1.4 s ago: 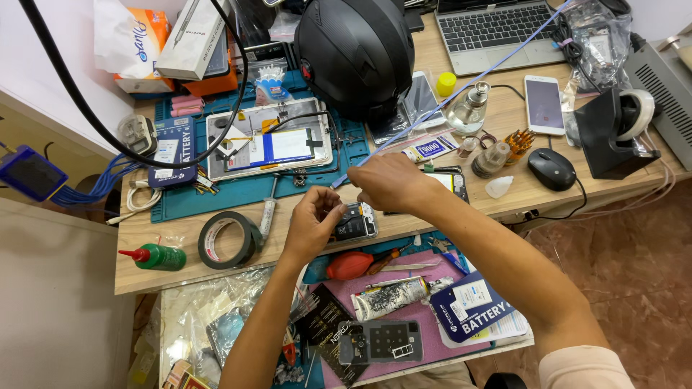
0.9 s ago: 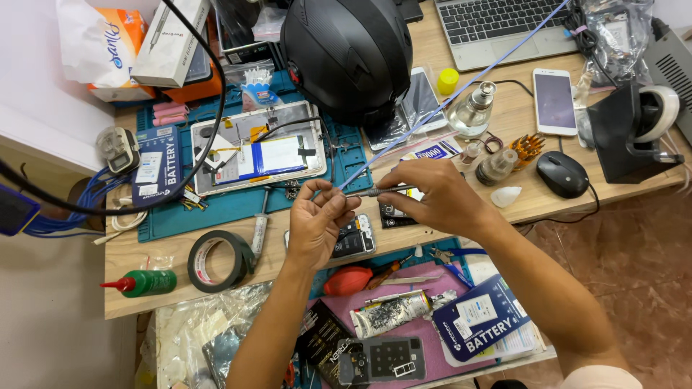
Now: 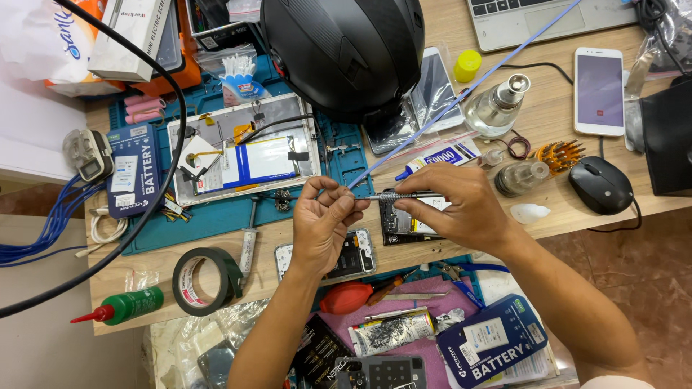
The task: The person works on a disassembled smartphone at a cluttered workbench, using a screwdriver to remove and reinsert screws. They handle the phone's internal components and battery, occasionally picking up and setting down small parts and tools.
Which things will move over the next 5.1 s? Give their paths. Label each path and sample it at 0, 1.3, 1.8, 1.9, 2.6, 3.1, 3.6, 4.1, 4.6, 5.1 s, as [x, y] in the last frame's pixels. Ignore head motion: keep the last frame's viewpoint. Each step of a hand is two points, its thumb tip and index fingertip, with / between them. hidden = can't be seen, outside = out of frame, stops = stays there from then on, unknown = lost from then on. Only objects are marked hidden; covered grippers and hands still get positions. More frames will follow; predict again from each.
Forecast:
silver precision screwdriver: [398, 196] [371, 228] [368, 228] [365, 229] [361, 228] [358, 228] [362, 226] [366, 225] [323, 261] [278, 292]
left hand: [348, 198]/[332, 186] [338, 253]/[362, 205] [341, 254]/[363, 207] [341, 253]/[363, 206] [340, 252]/[359, 205] [338, 251]/[353, 203] [344, 242]/[360, 213] [365, 229]/[364, 227] [311, 269]/[319, 263] [260, 300]/[281, 288]
right hand: [400, 199]/[392, 192] [377, 229]/[377, 227] [376, 229]/[375, 227] [374, 230]/[373, 228] [360, 226]/[371, 211] [365, 232]/[358, 226] [363, 229]/[379, 213] [372, 225]/[369, 216] [333, 264]/[329, 260] [286, 293]/[281, 292]

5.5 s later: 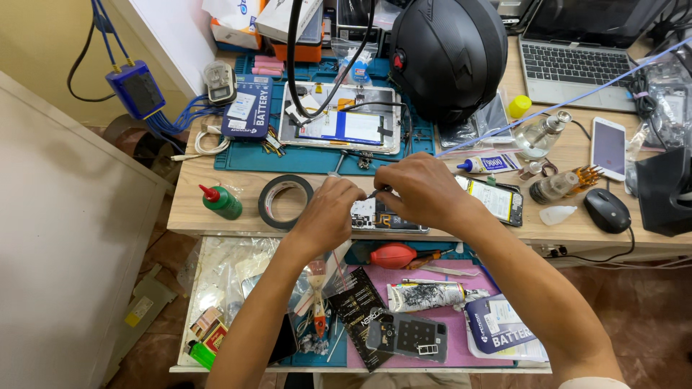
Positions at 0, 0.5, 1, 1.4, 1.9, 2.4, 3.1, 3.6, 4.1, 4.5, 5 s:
silver precision screwdriver: [377, 192] [375, 187] [368, 185] [367, 187] [369, 195] [405, 243] [513, 339] [508, 341] [494, 341] [471, 314] [435, 300]
small black phone camera cover: [384, 331] [384, 331] [384, 331] [384, 331] [384, 331] [384, 331] [384, 331] [384, 331] [388, 336] [402, 315] [408, 303]
left hand: [342, 207]/[366, 199] [341, 204]/[364, 196] [336, 205]/[358, 196] [336, 205]/[357, 197] [338, 211]/[354, 206] [377, 256]/[376, 253] [418, 348]/[422, 345] [389, 350]/[390, 318] [388, 345]/[392, 332] [401, 320]/[400, 307] [401, 304]/[402, 300]
right hand: [384, 194]/[382, 191] [381, 189]/[377, 186] [373, 186]/[370, 183] [373, 188]/[368, 184] [371, 198]/[368, 196] [407, 246]/[410, 242] [502, 346]/[514, 338] [507, 349]/[517, 342] [498, 345]/[503, 339] [466, 330]/[468, 306] [423, 311]/[421, 299]

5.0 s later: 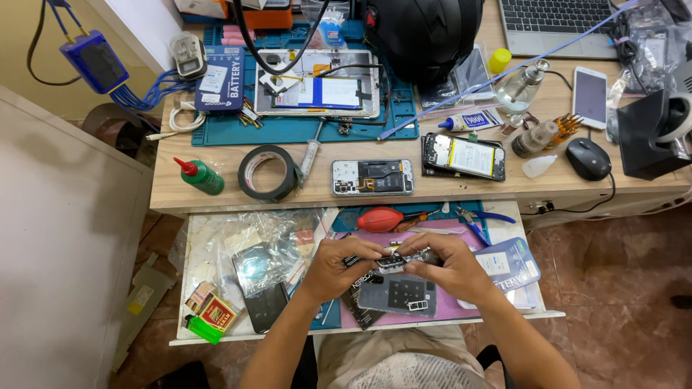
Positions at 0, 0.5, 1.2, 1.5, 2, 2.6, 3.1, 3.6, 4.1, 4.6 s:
silver precision screwdriver: [416, 255] [397, 241] [373, 227] [365, 223] [352, 215] [351, 215] [373, 212] [482, 248] [500, 280] [503, 280]
small black phone camera cover: [390, 260] [371, 245] [346, 189] [349, 189] [345, 189] stops
left hand: [382, 261]/[382, 257] [356, 243]/[357, 222] [342, 214]/[336, 194] [350, 214]/[340, 189] [351, 215]/[340, 188] [354, 218]/[341, 190] [355, 217]/[344, 191] [362, 220]/[353, 189] [404, 299]/[404, 294] [415, 298]/[413, 295]
right hand: [405, 266]/[403, 256] [380, 251]/[377, 239] [357, 193]/[356, 187] [361, 195]/[358, 187] [363, 204]/[353, 197] [366, 206]/[350, 196] [386, 208]/[366, 193] [470, 250]/[473, 233] [488, 280]/[492, 267] [494, 281]/[494, 269]

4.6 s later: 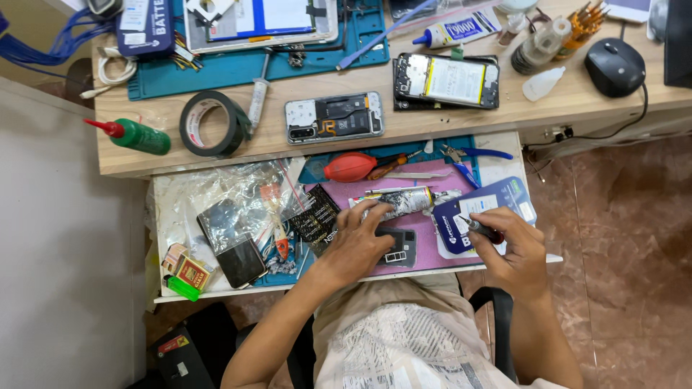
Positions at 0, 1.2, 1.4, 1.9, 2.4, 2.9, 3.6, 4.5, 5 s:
silver precision screwdriver: [480, 228] [305, 135] [303, 131] [314, 121] [298, 102] [286, 106] [274, 118] [284, 112] [289, 109]
left hand: [392, 248]/[388, 245] [277, 140]/[261, 130] [279, 139]/[262, 130] [279, 135]/[262, 128] [275, 144]/[260, 110] [273, 151]/[265, 101] [280, 154]/[268, 103] [279, 156]/[267, 106] [273, 151]/[278, 145]
right hand: [470, 230]/[471, 216] [308, 138]/[302, 128] [309, 133]/[303, 124] [323, 126]/[316, 100] [296, 108]/[297, 84] [287, 111]/[278, 91] [279, 116]/[279, 114] [272, 124]/[270, 104] [292, 118]/[294, 111]

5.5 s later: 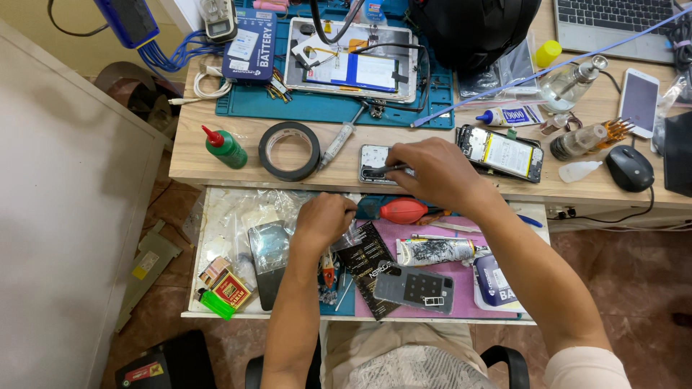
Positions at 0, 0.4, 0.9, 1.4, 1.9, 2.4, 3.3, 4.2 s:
silver precision screwdriver: [389, 169] [400, 220] [490, 268] [506, 283] [502, 281] [479, 274] [424, 272] [418, 169]
left hand: [351, 215]/[357, 215] [352, 223]/[356, 224] [384, 254]/[381, 257] [422, 294]/[418, 299] [428, 298]/[423, 300] [415, 294]/[414, 290] [385, 269]/[374, 255] [376, 180]/[370, 147]
right hand: [394, 175]/[393, 166] [417, 226]/[414, 220] [489, 274]/[490, 265] [502, 286]/[505, 279] [497, 285]/[500, 276] [476, 281]/[480, 270] [424, 280]/[428, 270] [419, 169]/[421, 162]

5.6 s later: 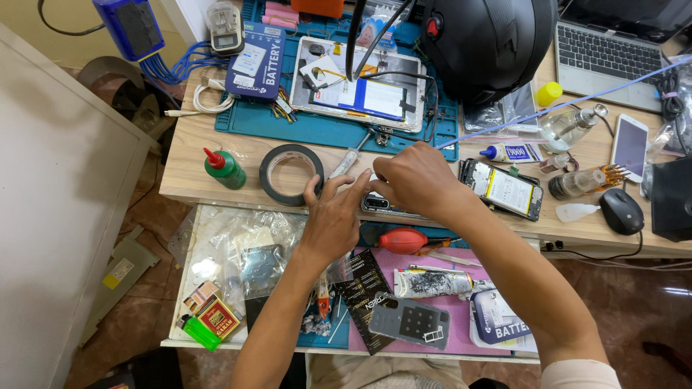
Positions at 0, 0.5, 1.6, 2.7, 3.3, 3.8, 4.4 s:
silver precision screwdriver: hidden hidden hidden hidden [422, 201] [412, 211] [414, 208]
left hand: [349, 216]/[368, 170] [364, 237]/[369, 231] [370, 244]/[372, 241] [367, 247]/[364, 239] [361, 209]/[345, 194] [356, 210]/[342, 191] [363, 212]/[350, 197]
right hand: [380, 183]/[388, 181] [375, 183]/[393, 177] [374, 193]/[369, 182] [375, 193]/[382, 179] [411, 205]/[409, 197] [405, 216]/[404, 205] [408, 211]/[409, 202]

